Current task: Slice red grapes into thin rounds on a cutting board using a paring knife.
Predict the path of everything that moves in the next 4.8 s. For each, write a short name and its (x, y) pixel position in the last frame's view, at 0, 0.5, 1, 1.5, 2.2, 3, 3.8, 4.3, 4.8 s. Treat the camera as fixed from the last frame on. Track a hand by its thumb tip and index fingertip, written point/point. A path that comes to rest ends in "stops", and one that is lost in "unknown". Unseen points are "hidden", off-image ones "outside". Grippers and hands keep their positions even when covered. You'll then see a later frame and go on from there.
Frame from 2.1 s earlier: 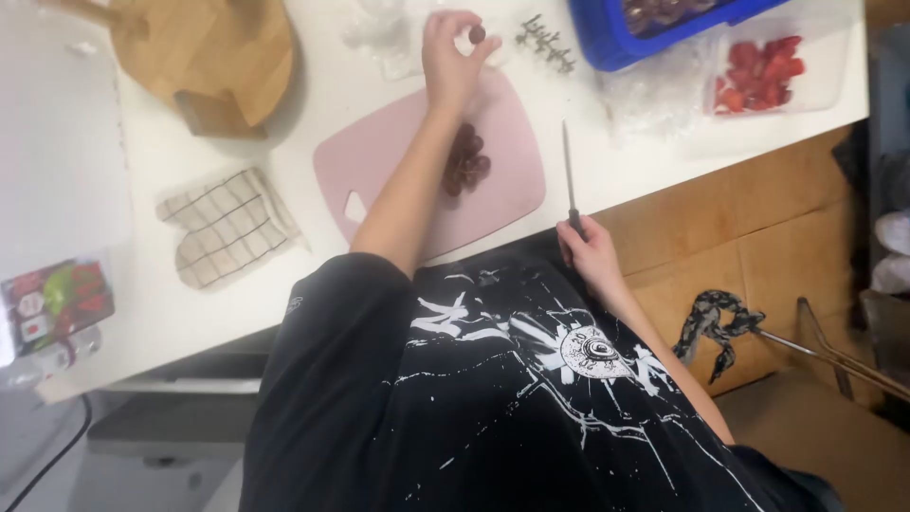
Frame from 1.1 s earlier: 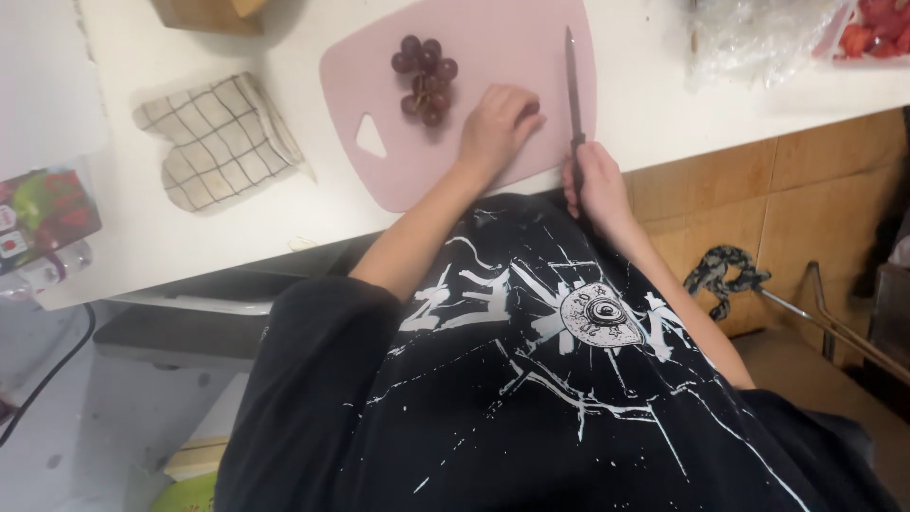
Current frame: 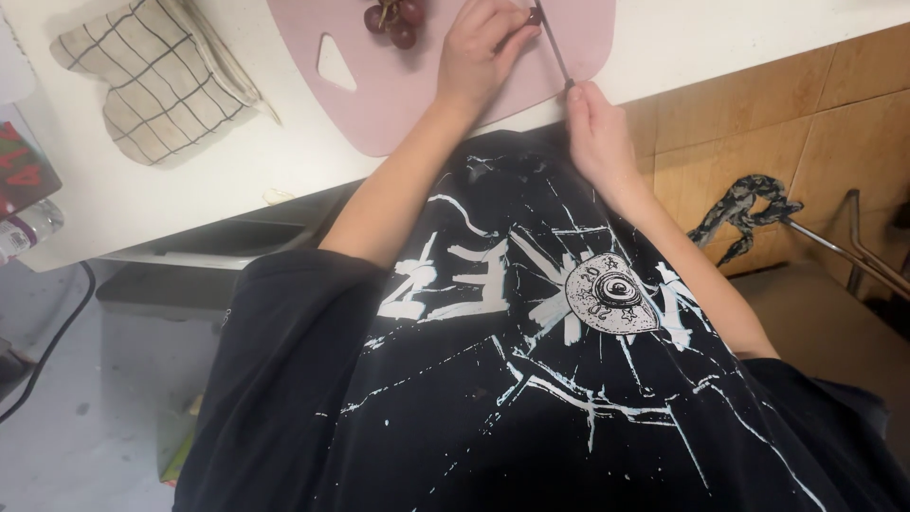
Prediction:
black-handled paring knife: (559, 60) (576, 71) (564, 66) (555, 59) (566, 70) (559, 66) (583, 65) (618, 47) outside
left hand: (533, 33)/(523, 21) (529, 27)/(518, 14) (528, 27)/(523, 15) (525, 24)/(520, 18) (521, 23)/(522, 13) (521, 24)/(517, 15) (511, 33)/(514, 16) (581, 487)/(602, 460) (622, 92)/(636, 63)
right hand: (577, 90)/(568, 99) (594, 105)/(588, 113) (584, 100)/(579, 110) (570, 86)/(567, 86) (584, 106)/(581, 110) (573, 96)/(573, 99) (602, 100)/(591, 118) (635, 92)/(616, 109) (627, 34)/(628, 33)

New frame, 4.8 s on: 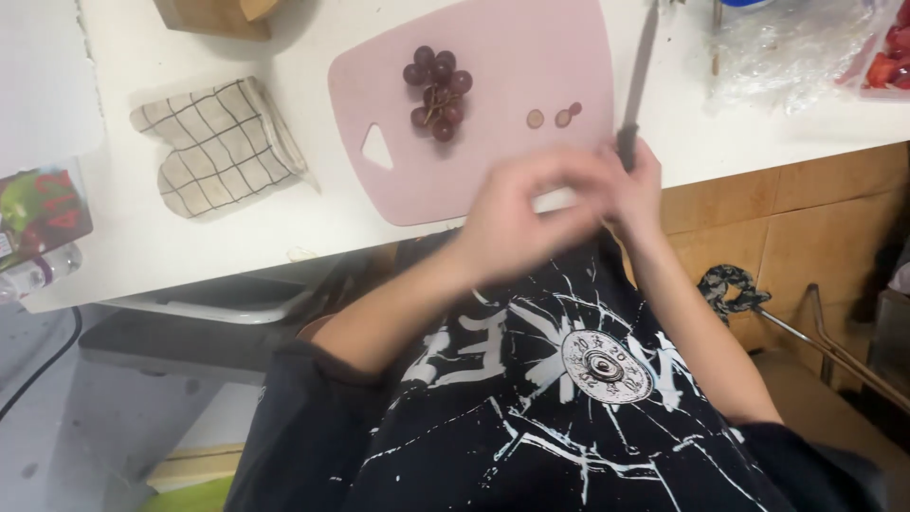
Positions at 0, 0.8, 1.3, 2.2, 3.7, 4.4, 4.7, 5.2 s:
black-handled paring knife: (636, 100) (643, 83) (592, 96) (603, 127) (557, 148) (565, 159) stops
bunch of red grapes: (438, 92) (438, 92) (438, 92) (445, 59) (427, 103) stops
red grape: hidden hidden hidden (486, 76) (535, 111) stops
left hand: (596, 209)/(606, 188) (521, 143)/(524, 123) (461, 151)/(451, 131) (499, 82)/(481, 65) (532, 126)/(528, 112) stops
right hand: (604, 146)/(605, 145) (612, 135)/(613, 128) (577, 148)/(574, 145) (585, 175)/(583, 168) (571, 173)/(567, 166) (584, 190)/(576, 189) stops

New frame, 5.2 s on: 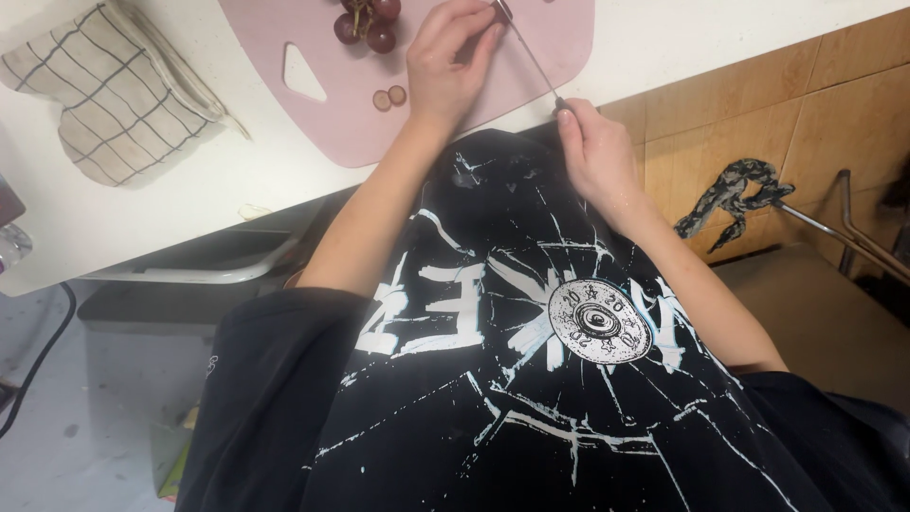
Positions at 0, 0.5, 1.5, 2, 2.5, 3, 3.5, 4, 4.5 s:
black-handled paring knife: (542, 74) (539, 70) (537, 69) (552, 87) (587, 63) (585, 61) (507, 76) (478, 62) (650, 44)
red grape: (500, 11) (500, 12) (494, 9) (486, 7) (436, 53) (394, 91) (467, 134) (467, 130) (583, 111)
left hand: (496, 28)/(490, 14) (492, 23)/(484, 9) (487, 26)/(486, 12) (482, 16)/(476, 6) (467, 53)/(468, 37) (388, 91)/(379, 83) (461, 133)/(460, 126) (452, 130)/(462, 124) (481, 41)/(459, 34)
right hand: (565, 112)/(562, 106) (559, 104)/(560, 102) (561, 109)/(560, 103) (582, 132)/(583, 125) (606, 107)/(589, 117) (605, 102)/(589, 115) (522, 123)/(510, 130) (463, 137)/(474, 120) (588, 113)/(609, 101)

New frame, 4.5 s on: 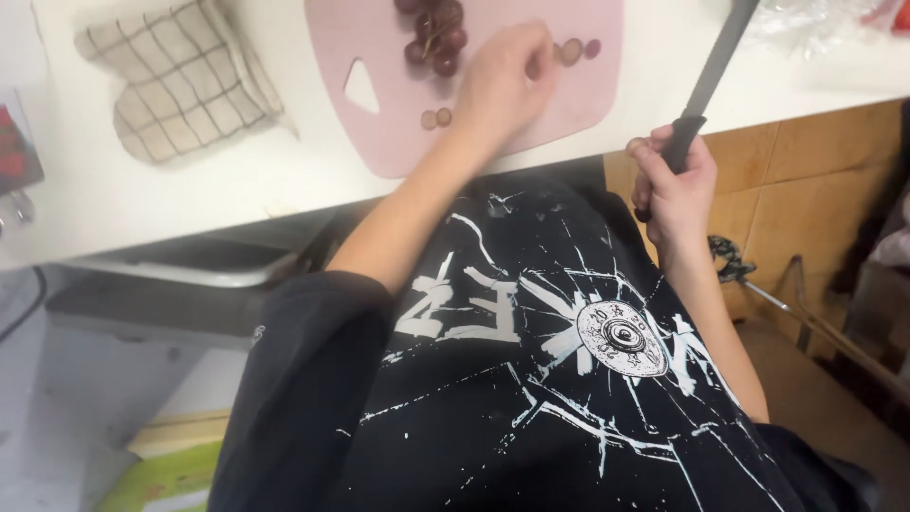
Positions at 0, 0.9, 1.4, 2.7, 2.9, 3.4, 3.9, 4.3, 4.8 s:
black-handled paring knife: (700, 97) (645, 62) (653, 54) (674, 31) (689, 59) (740, 13) outside outside (779, 18)
pink cutting board: (466, 54) (466, 54) (454, 72) (517, 44) (516, 22) (545, 4) outside (670, 2) (659, 21)
bunch of red grapes: (434, 31) (434, 31) (434, 31) (434, 31) (519, 95) (684, 67) stops
red grape: (634, 145) (601, 124) (599, 115) (613, 107) (619, 125) (596, 96) (574, 66) (555, 41) (542, 45)
dark grape end piece: (591, 48) (591, 48) (591, 48) (591, 48) (591, 48) (591, 48) (591, 48) (591, 48) outside
left hand: (561, 74)/(543, 65) (553, 76)/(563, 43) (358, 125)/(355, 105) (570, 173)/(568, 146) (539, 135)/(539, 74) (489, 71)/outside (497, 85)/(494, 56) (504, 56)/(500, 47) (496, 16)/(488, 2)
right hand: (639, 147)/(657, 139) (598, 121)/(621, 105) (599, 109)/(625, 93) (613, 99)/(636, 85) (618, 122)/(638, 111) (654, 63)/(682, 53) outside (548, 41)/(576, 3) (682, 98)/(706, 78)

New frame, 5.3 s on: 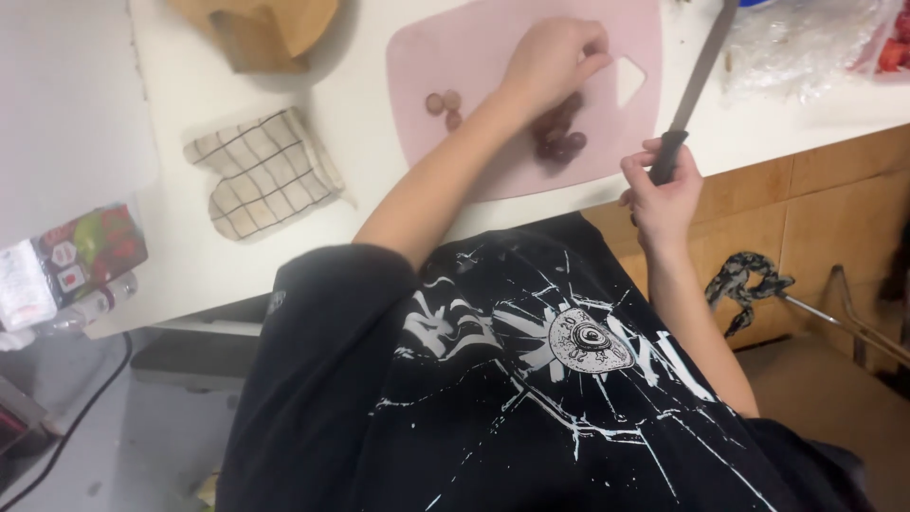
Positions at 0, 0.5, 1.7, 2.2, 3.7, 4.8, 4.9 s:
black-handled paring knife: (687, 108) (671, 105) (635, 128) (667, 150) (590, 247) (587, 240) (591, 235)
round grape slice: (544, 105) (522, 71) (593, 139) (601, 141) (567, 142) (558, 149) (555, 148)
dark grape end piece: (521, 84) (628, 57) (628, 57) (628, 57) hidden hidden hidden
left hand: (604, 61)/(597, 51) (535, 90)/(545, 50) (540, 208)/(541, 184) (516, 225)/(529, 203) (479, 201)/(478, 181) stops
right hand: (627, 160)/(646, 148) (627, 165)/(640, 149) (573, 209)/(595, 168) (578, 216)/(613, 185) (624, 286)/(618, 253) (612, 276)/(604, 251) (615, 275)/(609, 252)

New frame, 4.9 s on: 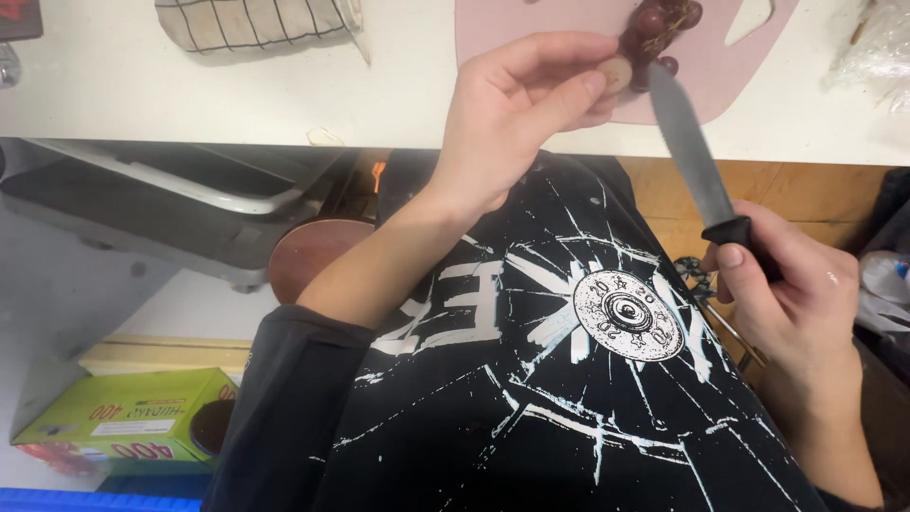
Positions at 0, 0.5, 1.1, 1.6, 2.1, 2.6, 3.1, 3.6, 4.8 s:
black-handled paring knife: (705, 182) (724, 187) (681, 185) (681, 186) (687, 185) (682, 187) (688, 189) (682, 189) (694, 185)
round grape slice: (614, 74) (614, 77) (616, 73) (625, 78) (629, 78) (631, 78) (628, 79) (624, 84) (622, 91)
right hand: (721, 240)/(718, 210) (737, 237)/(740, 208) (705, 241)/(709, 205) (706, 244)/(709, 207) (710, 242)/(715, 209) (704, 242)/(711, 211) (711, 242)/(714, 209) (704, 243)/(708, 209) (712, 238)/(723, 206)

